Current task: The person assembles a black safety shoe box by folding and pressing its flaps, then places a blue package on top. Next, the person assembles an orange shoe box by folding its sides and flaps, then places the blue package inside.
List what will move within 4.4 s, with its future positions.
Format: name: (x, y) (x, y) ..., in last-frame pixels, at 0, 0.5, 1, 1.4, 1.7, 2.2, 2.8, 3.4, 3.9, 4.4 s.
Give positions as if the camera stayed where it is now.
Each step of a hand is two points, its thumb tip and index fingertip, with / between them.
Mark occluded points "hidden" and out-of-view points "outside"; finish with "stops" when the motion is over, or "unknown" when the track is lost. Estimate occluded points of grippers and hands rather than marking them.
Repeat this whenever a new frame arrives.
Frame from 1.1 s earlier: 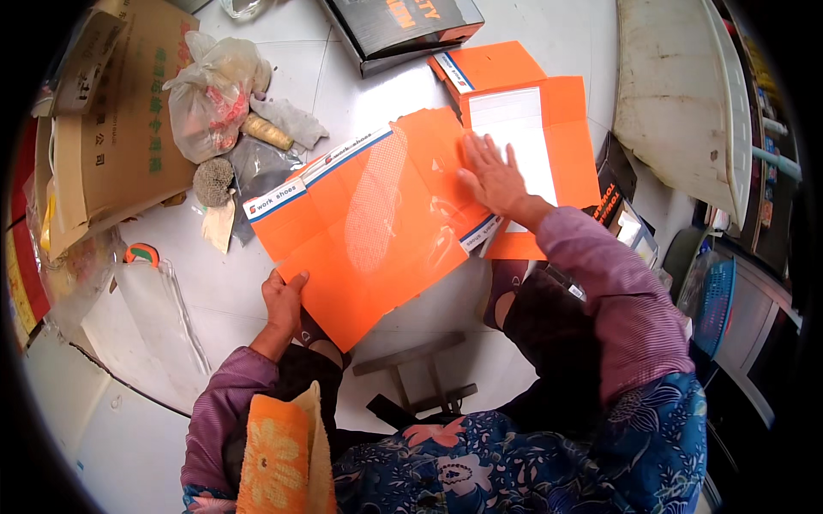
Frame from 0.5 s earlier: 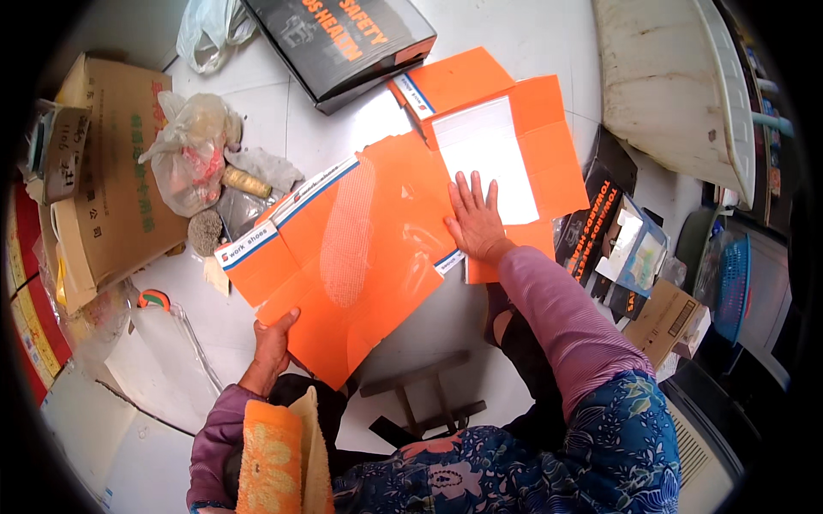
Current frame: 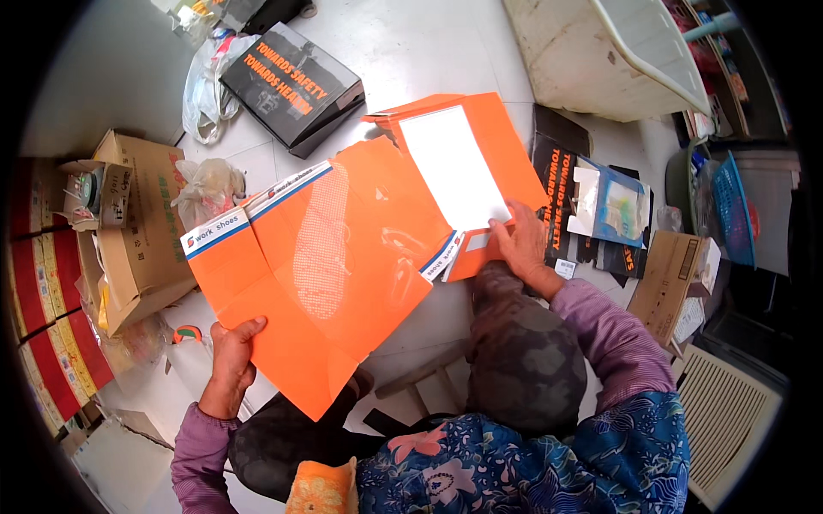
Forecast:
flattened orange shoe box: (379, 212) (346, 203) (392, 94) (542, 96) (430, 100) (407, 119) (206, 192) (149, 209) (178, 222) (246, 193)
flattened blue and white package: (612, 206) (612, 206) (612, 206) (612, 206) (612, 206) (612, 206) (612, 206) (580, 234) (572, 229) (570, 239)
left hand: (260, 320)/(260, 302) (219, 341)/(211, 313) (163, 370)/(145, 334) unknown
right hand: (495, 225)/(511, 202) (492, 203)/(489, 197) (652, 195)/(650, 202) (663, 230)/(655, 226) (589, 208)/(568, 204) (557, 242)/(568, 247) (552, 276)/(554, 270) (560, 276)/(573, 273) (566, 252)/(561, 256) (563, 270)/(567, 272)

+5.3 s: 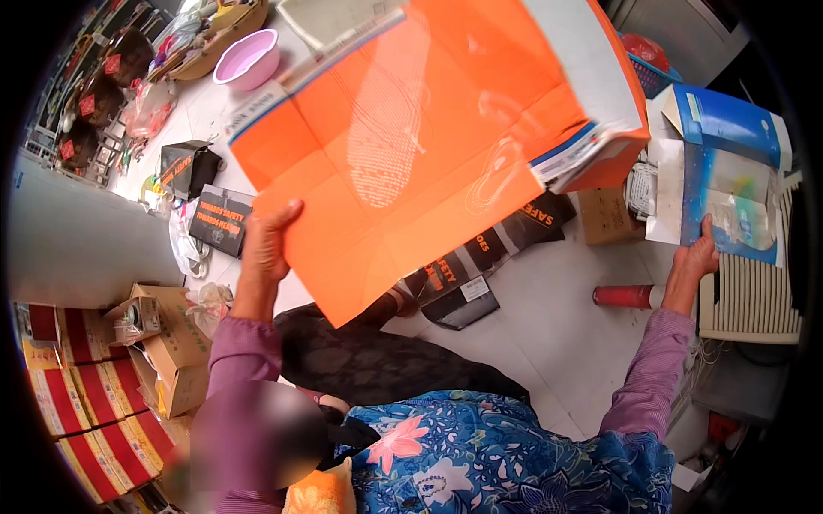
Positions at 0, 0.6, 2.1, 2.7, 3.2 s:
flattened orange shoe box: (444, 135) (442, 244) stops
flattened blue and white package: (723, 173) (541, 173) (461, 212) (460, 210) (440, 217)
left hand: (294, 203)/(299, 183) (376, 235)/(364, 218) (373, 272)/(385, 247) (392, 288)/(388, 270) (384, 290)/(385, 270)
right hand: (706, 214)/(708, 216) (551, 220)/(558, 215) (465, 259)/(482, 217) (465, 270)/(483, 230) (437, 283)/(464, 238)

